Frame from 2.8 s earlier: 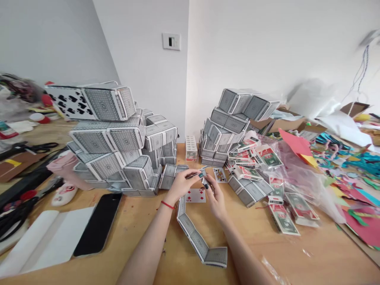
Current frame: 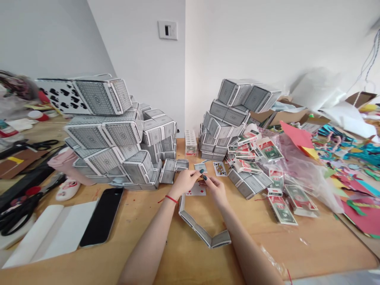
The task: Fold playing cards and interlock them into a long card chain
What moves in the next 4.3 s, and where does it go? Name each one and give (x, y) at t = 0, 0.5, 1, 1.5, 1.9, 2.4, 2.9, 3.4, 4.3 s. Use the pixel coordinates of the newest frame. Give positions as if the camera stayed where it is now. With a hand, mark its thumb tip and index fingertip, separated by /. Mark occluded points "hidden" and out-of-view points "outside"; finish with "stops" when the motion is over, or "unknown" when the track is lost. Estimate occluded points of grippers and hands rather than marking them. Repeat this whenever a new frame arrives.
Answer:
long chain of folded gray-backed playing cards: (186, 217) (179, 225) (178, 223) (177, 223) (182, 230) (169, 207) (191, 196) (179, 203) (178, 217)
red diamond playing card: (197, 191) (197, 191) (196, 190) (202, 185) (210, 179) (212, 178) (223, 173) (216, 176) (212, 175)
left hand: (201, 172)/(201, 181) (201, 175)/(206, 176) (195, 175)/(196, 176) (195, 174)/(198, 173) (211, 220)/(210, 209) (190, 241)/(195, 241) (183, 238)/(179, 240) (174, 169)/(177, 167) (195, 165)/(194, 168)
right hand: (206, 179)/(202, 176) (206, 178)/(203, 179) (197, 194)/(197, 183) (204, 191)/(205, 187) (213, 181)/(212, 181) (214, 180)/(213, 181) (224, 175)/(223, 177) (218, 178)/(217, 179) (217, 178)/(214, 175)

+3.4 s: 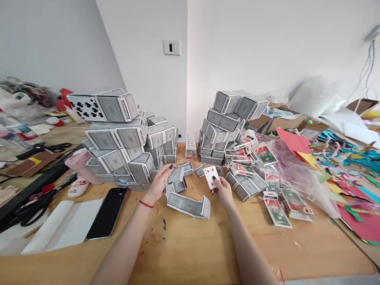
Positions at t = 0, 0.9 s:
long chain of folded gray-backed playing cards: (176, 200) (176, 214)
left hand: (173, 170)/(176, 168) (193, 167)/(193, 170)

